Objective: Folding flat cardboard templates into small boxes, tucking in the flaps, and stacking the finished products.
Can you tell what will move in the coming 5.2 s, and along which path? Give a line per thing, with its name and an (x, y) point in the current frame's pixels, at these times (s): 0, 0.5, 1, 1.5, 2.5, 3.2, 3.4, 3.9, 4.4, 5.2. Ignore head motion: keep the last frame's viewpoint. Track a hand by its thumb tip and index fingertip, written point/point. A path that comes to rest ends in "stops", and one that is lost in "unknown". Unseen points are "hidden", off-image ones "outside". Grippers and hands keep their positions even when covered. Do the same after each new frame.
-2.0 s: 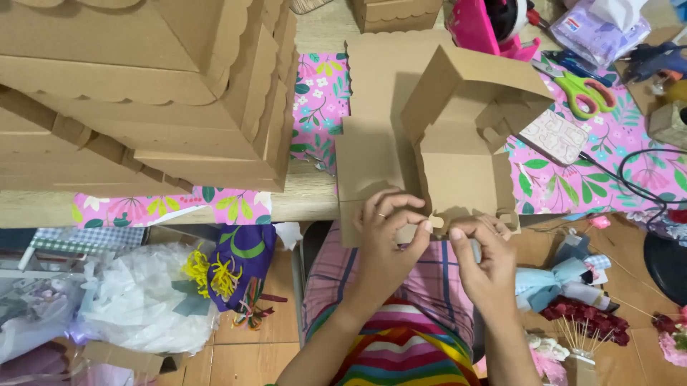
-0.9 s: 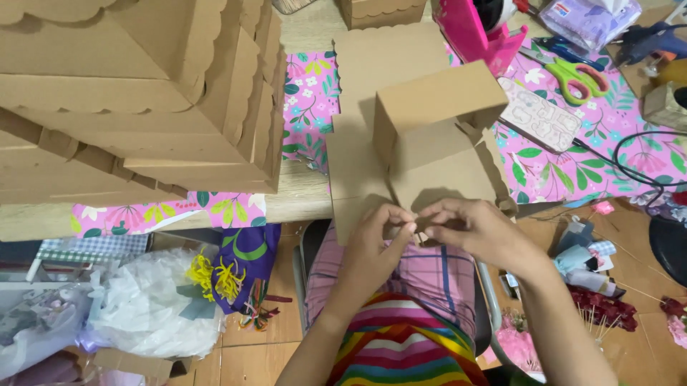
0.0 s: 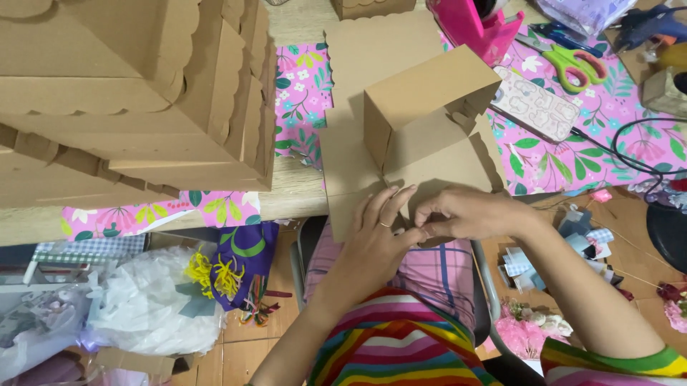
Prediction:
small scalloped cardboard box: (432, 137) (433, 138) (430, 136) (425, 138) (423, 152) (410, 159) (410, 158) (408, 142) (412, 127) (409, 128)
left hand: (416, 239)/(421, 239) (416, 231)/(412, 227) (413, 239)/(414, 227) (417, 242)/(416, 232) (397, 245)/(396, 242) (391, 244)/(367, 199) (368, 224)/(359, 208) (363, 205)/(346, 182) (378, 180)/(345, 119) (369, 180)/(354, 138)
right hand: (422, 232)/(419, 239) (425, 229)/(420, 238) (424, 231)/(421, 239) (428, 235)/(430, 243) (448, 232)/(447, 236) (454, 214)/(460, 184) (453, 216)/(454, 173) (450, 195)/(464, 119) (449, 171)/(476, 93) (451, 165)/(470, 106)

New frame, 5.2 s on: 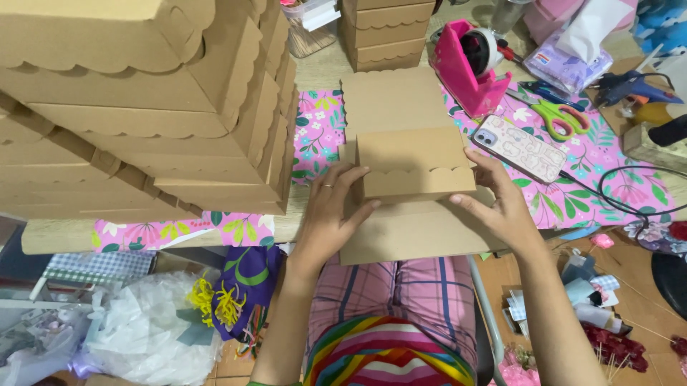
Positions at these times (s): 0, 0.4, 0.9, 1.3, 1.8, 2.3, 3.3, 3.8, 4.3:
small scalloped cardboard box: (414, 164) (415, 164) (414, 163) (414, 161) (413, 158) (415, 137) outside outside outside
left hand: (378, 207)/(367, 169) (379, 201)/(366, 172) (382, 196)/(363, 168) (386, 191)/(367, 164) (386, 198)/(333, 113) (385, 142)/(350, 80) (329, 77)/(341, 81) (327, 77)/(333, 75) (326, 83)/(325, 70)
right hand: (451, 198)/(467, 148) (453, 195)/(469, 148) (456, 185)/(469, 148) (457, 183)/(469, 150) (440, 193)/(478, 100) (444, 160)/(436, 106) outside outside outside

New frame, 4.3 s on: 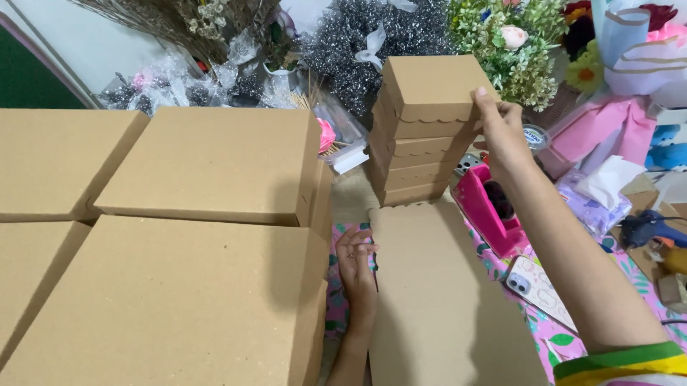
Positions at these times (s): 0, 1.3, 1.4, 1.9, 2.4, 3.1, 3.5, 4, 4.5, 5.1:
flat cardboard box template: (442, 295) (442, 295) (442, 295) (458, 356) (455, 355) (436, 309) (349, 311) outside (419, 342) (463, 377)
left hand: (360, 246)/(357, 228) outside outside outside outside (400, 352)/(386, 322) outside/(297, 363) outside outside outside
right hand: (480, 88)/(488, 107) outside/(468, 376) outside outside outside (469, 341)/(477, 301) outside/(307, 351) outside/(203, 363) (459, 384)/(464, 357) outside

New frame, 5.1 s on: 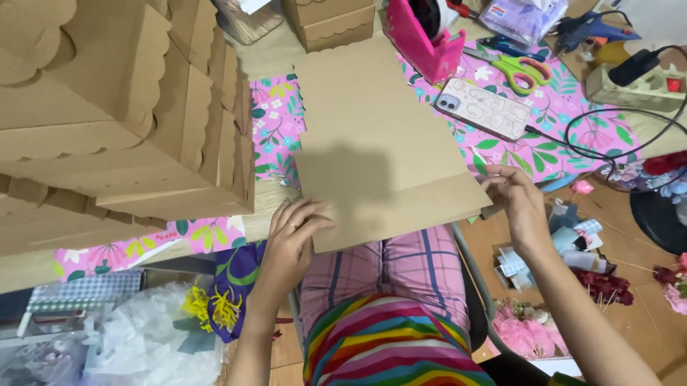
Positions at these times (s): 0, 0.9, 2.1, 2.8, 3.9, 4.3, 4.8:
flat cardboard box template: (376, 145) (356, 140) (359, 152) (354, 148) (351, 155) (352, 152) (355, 148)
left hand: (311, 233)/(333, 229) (351, 247)/(289, 193) (369, 235)/(360, 192) (382, 242)/(360, 206) (313, 223)/(289, 205) (363, 204)/(315, 172) (381, 179)/(348, 159)
right hand: (501, 184)/(486, 166) (421, 212)/(414, 167) (405, 236)/(403, 174) (447, 160)/(452, 152) (372, 204)/(375, 171) (371, 204)/(374, 171) (386, 204)/(381, 169)

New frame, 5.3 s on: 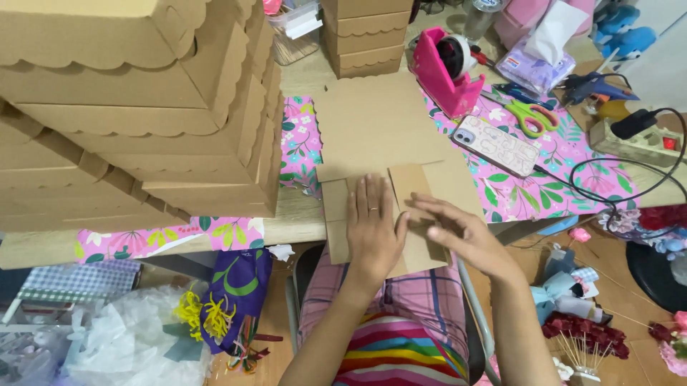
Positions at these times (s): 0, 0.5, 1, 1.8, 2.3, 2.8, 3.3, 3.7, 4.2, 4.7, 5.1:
flat cardboard box template: (378, 172) (384, 178) (382, 176) (382, 180) (386, 171) (386, 157) (390, 152) (389, 158) (389, 159) (385, 152) (386, 151)
left hand: (407, 213)/(386, 180) (413, 228)/(407, 197) (411, 233)/(393, 200) (357, 186)/(320, 170) (400, 176)/(373, 153) (414, 173)/(388, 148) (423, 181)/(397, 135) (418, 184)/(396, 141) (415, 185)/(395, 143) (416, 181)/(394, 142) (406, 180)/(385, 139)
right hand: (424, 234)/(412, 205) (443, 176)/(458, 164) (387, 177)/(404, 154) (382, 181)/(399, 158) (392, 181)/(400, 157) (392, 183)/(400, 153) (446, 118)/(441, 111) (433, 126)/(439, 117) (407, 93)/(427, 79) (393, 86)/(420, 66) (376, 99)/(403, 75)

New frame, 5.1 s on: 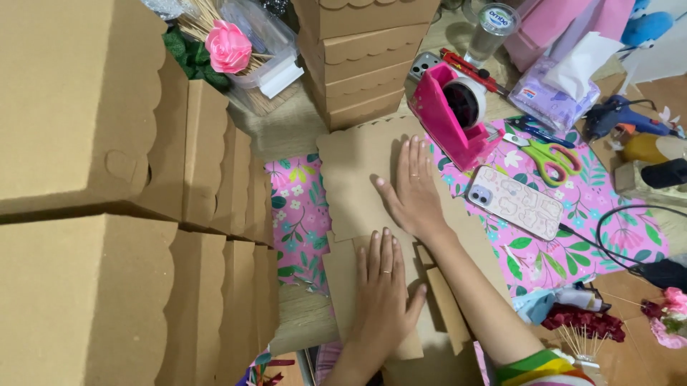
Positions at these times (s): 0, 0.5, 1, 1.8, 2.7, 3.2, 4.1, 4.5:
flat cardboard box template: (397, 247) (396, 256) (392, 258) (399, 254) (394, 257) (395, 258) (400, 254) (403, 263)
left hand: (425, 285)/(397, 239) (369, 230)/(320, 212) (362, 221)/(327, 207) (353, 207)/(342, 185) (379, 195)/(354, 173) (340, 177)/(319, 168) (349, 186)/(332, 158) (347, 182)/(338, 161)
right hand: (379, 178)/(407, 140) (370, 183)/(397, 152) (371, 181)/(393, 151) (372, 184)/(393, 152) (374, 182)/(392, 153) (375, 181)/(393, 153) (413, 168)/(409, 143) (428, 164)/(436, 134)

